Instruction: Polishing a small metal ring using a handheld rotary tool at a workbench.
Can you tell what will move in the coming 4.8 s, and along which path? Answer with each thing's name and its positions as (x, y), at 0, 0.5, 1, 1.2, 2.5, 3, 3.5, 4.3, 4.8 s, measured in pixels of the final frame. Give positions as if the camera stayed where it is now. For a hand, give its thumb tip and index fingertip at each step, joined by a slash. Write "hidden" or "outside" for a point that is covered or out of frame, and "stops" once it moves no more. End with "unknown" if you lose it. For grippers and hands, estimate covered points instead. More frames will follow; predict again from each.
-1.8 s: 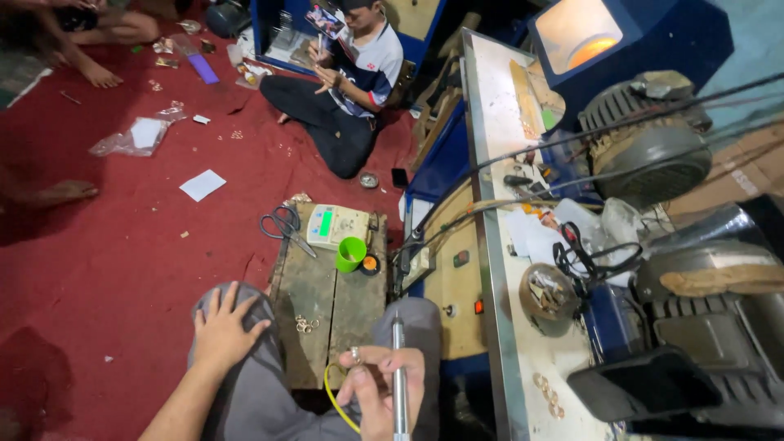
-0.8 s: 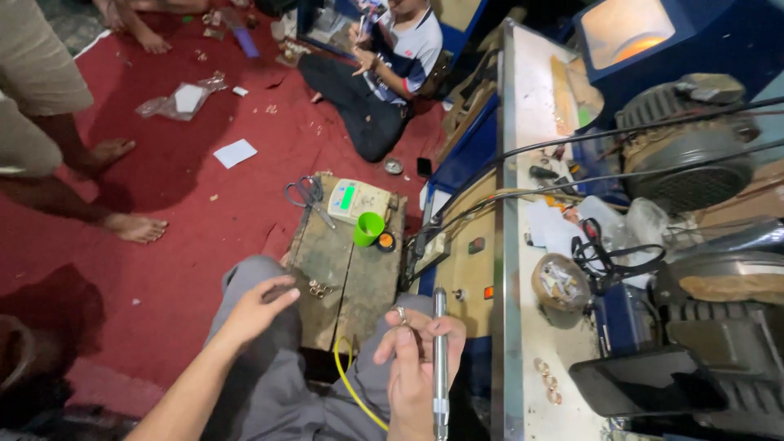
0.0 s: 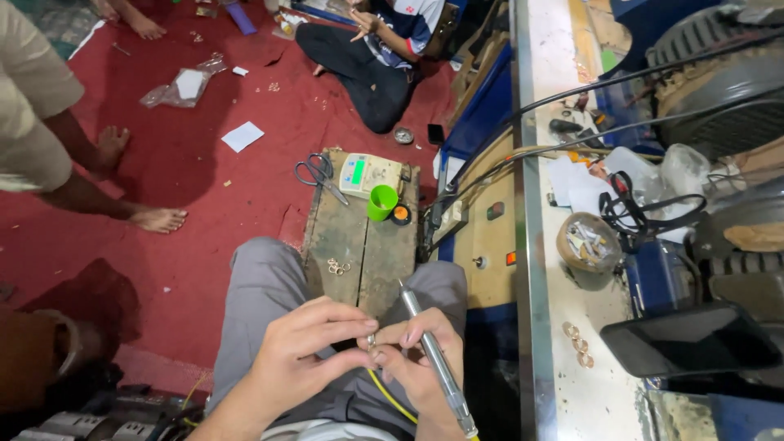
small metal ring: (371, 342) (367, 318) (368, 333) (378, 335) (386, 354) (386, 355) (383, 353) (379, 351) (377, 350)
silver rotary tool with yellow hose: (437, 361) (476, 352) (507, 349) (523, 365) (482, 391) (481, 389) (479, 389) stops
left hand: (374, 360)/(374, 327) (380, 339)/(368, 305) (387, 353)/(372, 315) (395, 354)/(382, 319) (399, 372)/(384, 345) (400, 371)/(385, 343) (394, 367)/(383, 341) (388, 360)/(378, 342) (386, 361)/(375, 340)
right hand: (380, 349)/(408, 342) (506, 367)/(471, 344) (484, 358)/(455, 332) (511, 379)/(468, 349) (472, 393)/(447, 376) (465, 387)/(442, 369) (465, 387)/(440, 370) (458, 383)/(434, 371) (456, 383)/(432, 370)

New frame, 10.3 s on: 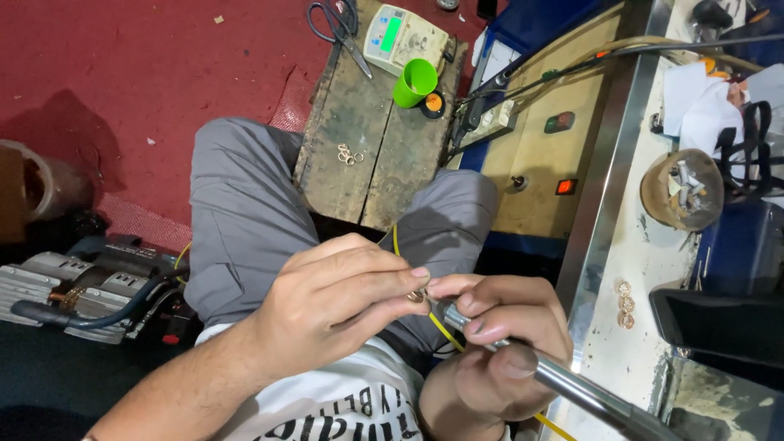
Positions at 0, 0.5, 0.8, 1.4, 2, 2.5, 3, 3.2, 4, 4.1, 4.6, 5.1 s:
small metal ring: (418, 294) (414, 295) (413, 295) (411, 296) (410, 293) (412, 295) (414, 296) (415, 296) (397, 260) (394, 261) (394, 270) (392, 263)
silver rotary tool with yellow hose: (549, 374) (543, 366) (542, 369) (540, 372) (536, 369) (538, 373) (541, 376) (547, 375) (544, 342) (531, 350) (592, 374) (576, 364)
left hand: (424, 308)/(418, 282) (422, 309)/(413, 286) (420, 310)/(413, 285) (422, 315)/(411, 285) (424, 317)/(408, 282) (425, 316)/(409, 285) (424, 319)/(411, 285) (425, 320)/(411, 285) (399, 286)/(399, 251) (396, 288)/(394, 254) (393, 292)/(393, 258) (395, 288)/(396, 251)
right hand: (529, 360)/(476, 326) (523, 352)/(475, 324) (523, 360)/(471, 323) (520, 357)/(470, 330) (515, 354)/(467, 328) (518, 359)/(469, 331) (522, 363)/(471, 335) (531, 366)/(477, 330) (518, 318)/(536, 300) (506, 307)/(524, 288) (545, 367)/(489, 312) (541, 357)/(488, 314)

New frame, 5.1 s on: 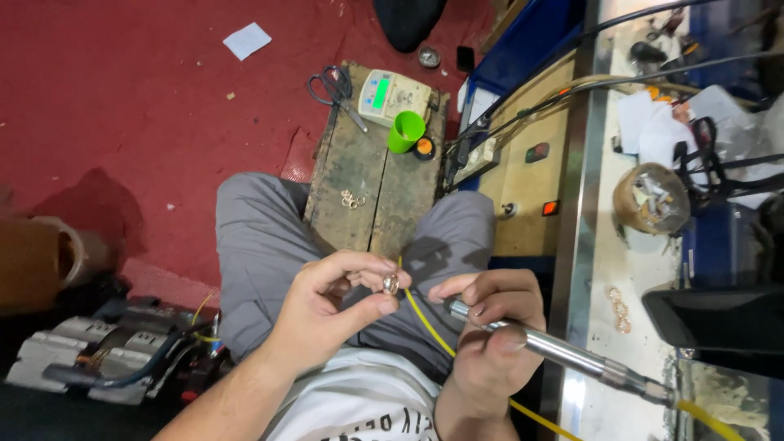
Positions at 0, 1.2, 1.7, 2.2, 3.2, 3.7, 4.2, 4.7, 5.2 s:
small metal ring: (391, 283) (409, 283) (416, 304) (414, 308) (408, 305) stops
silver rotary tool with yellow hose: (554, 349) (550, 347) (548, 363) (533, 362) (525, 362) stops
left hand: (396, 305)/(393, 272) (418, 300)/(412, 268) (424, 326)/(418, 287) (423, 327)/(414, 293) (417, 322)/(406, 292) (413, 319)/(401, 290) stops
right hand: (520, 342)/(478, 318) (530, 337)/(477, 319) (520, 350)/(479, 330) (508, 349)/(472, 328) (500, 347)/(468, 330) (493, 349)/(462, 330) stops

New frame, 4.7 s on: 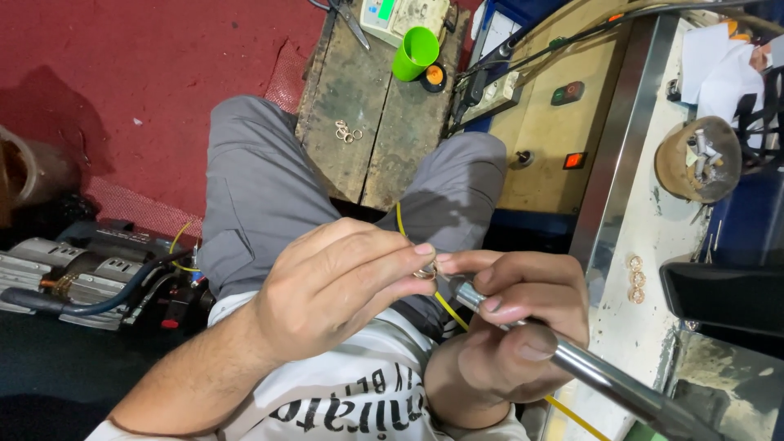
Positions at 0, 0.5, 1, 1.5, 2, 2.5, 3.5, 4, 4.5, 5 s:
small metal ring: (424, 269) (424, 270) (421, 271) (419, 270) (424, 275) (428, 281) (431, 287) (426, 287) (425, 284) (424, 281)
silver rotary tool with yellow hose: (573, 359) (574, 356) (571, 360) (564, 365) (563, 370) (564, 371) (580, 374) (570, 377) stops
left hand: (432, 286)/(423, 255) (433, 289)/(421, 255) (434, 293)/(419, 256) (434, 295)/(419, 260) (437, 300)/(420, 262) (436, 300)/(425, 270) (438, 305)/(429, 275) (431, 297)/(426, 276) stops
right hand: (548, 345)/(494, 303) (544, 340)/(497, 302) (542, 344)/(493, 310) (532, 345)/(484, 310) (538, 344)/(486, 314) (541, 349)/(486, 318) (552, 353)/(496, 331) (546, 358)/(491, 329) stops

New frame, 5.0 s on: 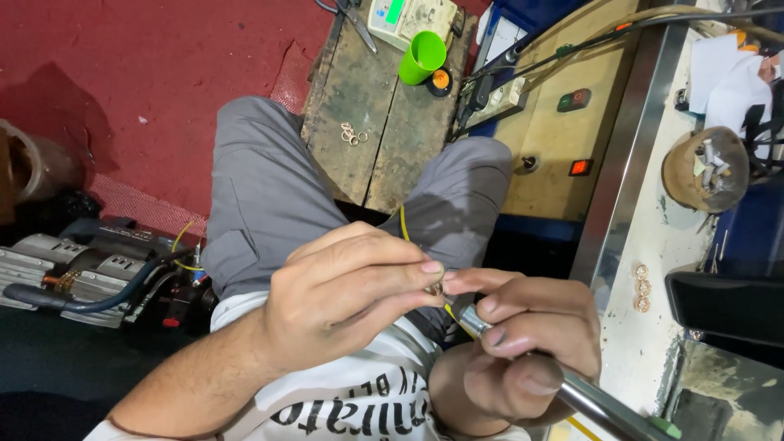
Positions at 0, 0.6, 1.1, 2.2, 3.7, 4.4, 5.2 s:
left hand: (438, 299)/(433, 276) (444, 307)/(432, 275) (444, 308)/(429, 276) (444, 313)/(427, 279) (437, 300)/(425, 276) (441, 312)/(425, 275) (441, 317)/(423, 279)
right hand: (554, 370)/(498, 332) (552, 371)/(500, 339) (550, 369)/(502, 336) (548, 373)/(494, 338) (542, 353)/(488, 326) (545, 358)/(490, 328) (547, 372)/(488, 339)

